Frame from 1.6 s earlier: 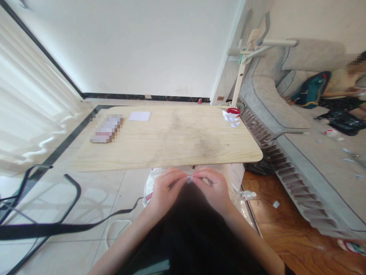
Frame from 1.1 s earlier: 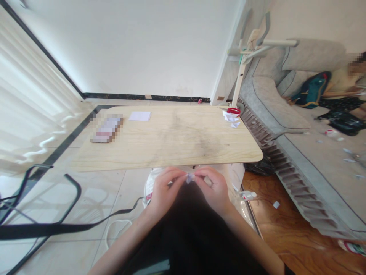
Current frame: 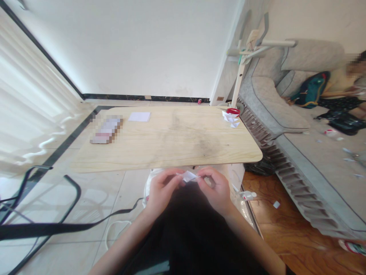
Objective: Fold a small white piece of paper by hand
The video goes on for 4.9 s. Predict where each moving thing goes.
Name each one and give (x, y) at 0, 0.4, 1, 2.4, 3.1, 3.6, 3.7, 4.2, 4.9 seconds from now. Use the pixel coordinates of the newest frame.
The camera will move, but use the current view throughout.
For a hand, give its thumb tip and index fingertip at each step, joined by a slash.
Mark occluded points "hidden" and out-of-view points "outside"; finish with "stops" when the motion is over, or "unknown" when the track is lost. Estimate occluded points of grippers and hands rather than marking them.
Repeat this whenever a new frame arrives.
right hand: (198, 177)/(197, 178) (199, 178)/(198, 178) (191, 184)/(188, 181) (198, 179)/(197, 179) (194, 180)/(188, 177) (191, 184)/(191, 182) (192, 184)/(191, 182) (192, 184)/(190, 180) (192, 179)/(188, 177)

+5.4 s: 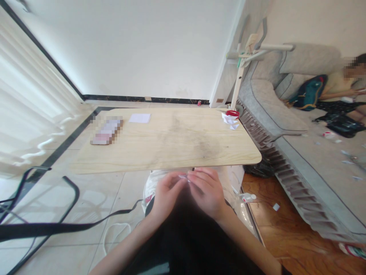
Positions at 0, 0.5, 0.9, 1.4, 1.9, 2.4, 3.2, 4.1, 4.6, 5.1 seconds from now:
left hand: (187, 179)/(186, 177) (186, 179)/(186, 177) (187, 179)/(189, 175) (187, 179)/(189, 174) (185, 179)/(187, 176) (182, 178)/(183, 176) (183, 182)/(187, 179) (188, 178)/(189, 182) (186, 179)/(187, 184) (186, 177)/(185, 186)
right hand: (192, 182)/(185, 178) (193, 181)/(187, 174) (194, 180)/(189, 175) (194, 179)/(187, 174) (192, 180)/(187, 178) (195, 180)/(193, 172) (197, 177)/(193, 177) (193, 177)/(193, 178) (190, 178)/(190, 179) (188, 179)/(190, 182)

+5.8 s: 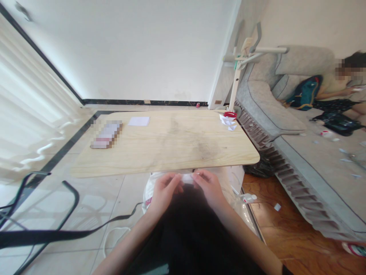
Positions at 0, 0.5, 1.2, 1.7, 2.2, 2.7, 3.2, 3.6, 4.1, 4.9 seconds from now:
left hand: (181, 175)/(182, 184) (180, 173)/(183, 182) (181, 175)/(181, 177) (182, 176)/(183, 176) (180, 173)/(184, 172) (189, 178)/(191, 177) (191, 181)/(191, 181) (186, 178)/(185, 184) (186, 182)/(189, 186) (184, 180)/(184, 188)
right hand: (193, 174)/(195, 182) (193, 174)/(194, 183) (194, 174)/(194, 173) (194, 179)/(190, 174) (196, 173)/(195, 175) (193, 173)/(192, 180) (193, 181)/(192, 183) (192, 180)/(192, 184) (191, 180)/(192, 186) (192, 179)/(192, 182)

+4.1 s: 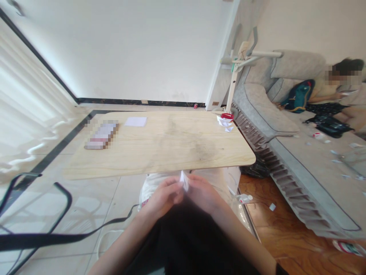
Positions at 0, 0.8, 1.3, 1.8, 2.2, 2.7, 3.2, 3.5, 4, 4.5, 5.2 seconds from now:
small folded white paper: (184, 180) (183, 180) (184, 179) (184, 178) (187, 178) (184, 184) (179, 180) (180, 180) (180, 173) (182, 161) (176, 164)
left hand: (183, 183)/(186, 187) (181, 181)/(181, 189) (181, 180)/(182, 188) (185, 182)/(185, 184) (183, 181)/(186, 180) (185, 187)/(186, 189) (182, 180)/(182, 185) (183, 179)/(184, 183) (180, 175)/(181, 178) (182, 162)/(182, 166) (176, 166)/(176, 171)
right hand: (188, 181)/(189, 187) (189, 180)/(189, 183) (190, 180)/(190, 183) (187, 181)/(190, 177) (191, 182)/(188, 176) (189, 185)/(187, 180) (191, 183)/(188, 177) (189, 184)/(182, 177) (188, 184)/(183, 168) (187, 174)/(185, 154) (188, 178)/(184, 167)

